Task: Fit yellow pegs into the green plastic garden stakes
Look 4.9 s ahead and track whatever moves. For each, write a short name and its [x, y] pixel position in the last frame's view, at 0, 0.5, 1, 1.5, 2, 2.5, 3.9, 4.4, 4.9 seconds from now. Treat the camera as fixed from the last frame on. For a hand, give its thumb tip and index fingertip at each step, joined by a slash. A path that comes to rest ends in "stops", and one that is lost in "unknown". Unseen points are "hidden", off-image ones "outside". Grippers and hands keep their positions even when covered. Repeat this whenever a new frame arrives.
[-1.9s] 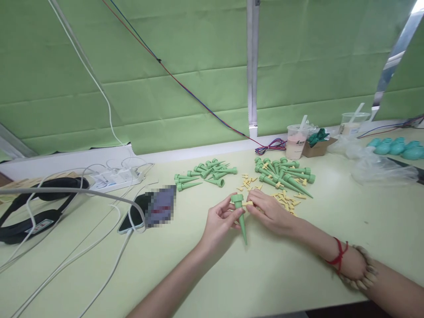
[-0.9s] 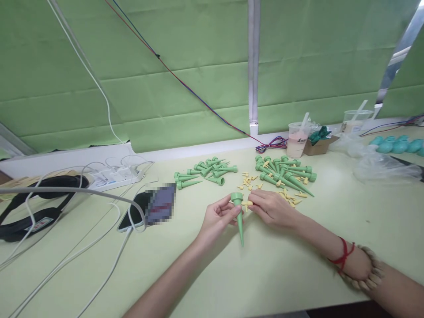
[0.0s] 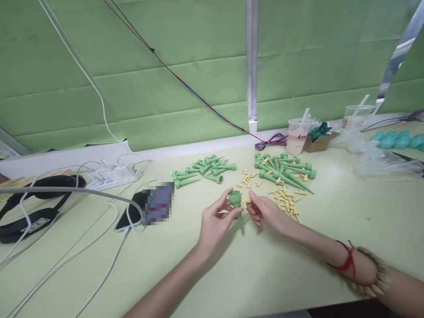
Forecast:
green plastic garden stake: [237, 205] [230, 204] [230, 204] [235, 208] [237, 209] [232, 200] [290, 168] [293, 165] hidden
small yellow peg: [246, 203] [240, 201] [242, 204] [242, 204] [243, 203] [243, 203] [293, 162] [292, 162] hidden
left hand: [242, 207]/[233, 188] [243, 206]/[231, 183] [242, 207]/[235, 184] [244, 214]/[243, 191] [239, 216]/[244, 199] [238, 207]/[235, 194] [213, 194]/[214, 185] [214, 198]/[220, 192] [213, 190]/[219, 178]
right hand: [247, 192]/[257, 214] [245, 206]/[247, 211] [245, 207]/[248, 212] [244, 208]/[243, 215] [243, 208]/[245, 215] [241, 209]/[241, 203] [286, 164]/[290, 164] [289, 168]/[290, 172] [281, 170]/[278, 164]

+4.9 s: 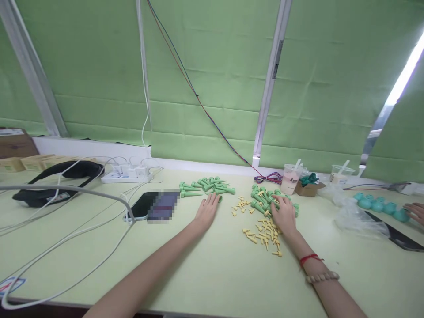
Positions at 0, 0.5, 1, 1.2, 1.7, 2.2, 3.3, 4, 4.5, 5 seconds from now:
green plastic garden stake: [218, 197] [226, 211] [211, 204] [219, 221] [219, 219] [229, 223] [231, 225] [230, 227] [229, 229] [224, 225]
small yellow peg: hidden hidden hidden hidden [246, 217] [246, 208] [241, 207] [237, 218] [237, 221] [232, 227]
left hand: [214, 206]/[221, 197] [228, 215]/[229, 211] [214, 201]/[216, 202] [220, 204]/[223, 209] [221, 203]/[228, 208] [228, 210]/[232, 211] [234, 220]/[233, 207] [238, 226]/[235, 209] [234, 217]/[233, 208] [225, 216]/[231, 216]
right hand: [274, 203]/[272, 197] [256, 208]/[251, 209] [258, 214]/[267, 224] [249, 221]/[256, 216] [246, 218]/[245, 218] [245, 209]/[244, 207] [244, 209]/[241, 207] [240, 217]/[237, 218] [239, 220]/[236, 221] [234, 227]/[233, 231]

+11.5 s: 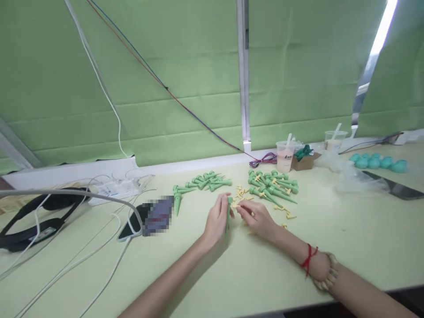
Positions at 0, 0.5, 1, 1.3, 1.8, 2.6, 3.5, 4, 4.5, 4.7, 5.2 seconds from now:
green plastic garden stake: [229, 209] [225, 211] [219, 211] [213, 208] [219, 211] [223, 214] [223, 212] stops
small yellow peg: [235, 206] [232, 215] [224, 212] [219, 214] [226, 216] [226, 218] [224, 212] stops
left hand: [228, 197]/[233, 196] [225, 208]/[230, 208] [214, 204]/[222, 207] [213, 205]/[217, 204] [221, 205]/[225, 208] [219, 207]/[223, 221] unknown
right hand: [239, 208]/[241, 216] [232, 210]/[242, 225] [224, 210]/[231, 220] [216, 210]/[225, 221] [226, 211]/[232, 226] [229, 220]/[226, 220] [225, 212]/[229, 220] [227, 212]/[232, 227] [227, 213]/[231, 220] [228, 213]/[236, 225] [227, 215]/[231, 222]

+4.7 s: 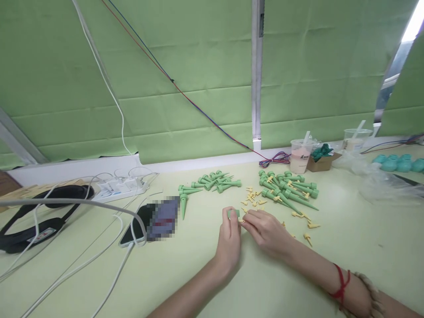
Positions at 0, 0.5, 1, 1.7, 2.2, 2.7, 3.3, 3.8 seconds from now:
green plastic garden stake: [235, 217] [234, 216] [234, 217] [237, 226] [238, 217] [235, 220] [232, 224] [235, 218]
left hand: [234, 212]/[239, 219] [231, 210]/[239, 215] [238, 215]/[239, 213] [232, 211]/[241, 228] [236, 212]/[243, 219] unknown
right hand: [243, 220]/[251, 233] [240, 222]/[244, 229] [243, 216]/[250, 237] [242, 223]/[246, 229] [241, 214]/[250, 233] [242, 217]/[247, 235] [238, 222]/[239, 216] [239, 225]/[240, 226]

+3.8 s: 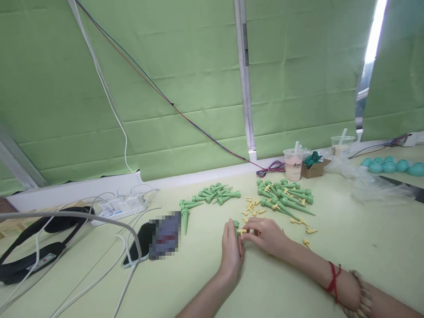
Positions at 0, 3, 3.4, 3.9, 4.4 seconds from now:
left hand: [232, 219]/[237, 235] [232, 220]/[237, 230] [235, 226]/[241, 225] [235, 224]/[244, 225] unknown
right hand: [241, 235]/[243, 237] [243, 236]/[242, 232] [246, 233]/[249, 244] [242, 225]/[248, 242] [246, 231]/[242, 228]

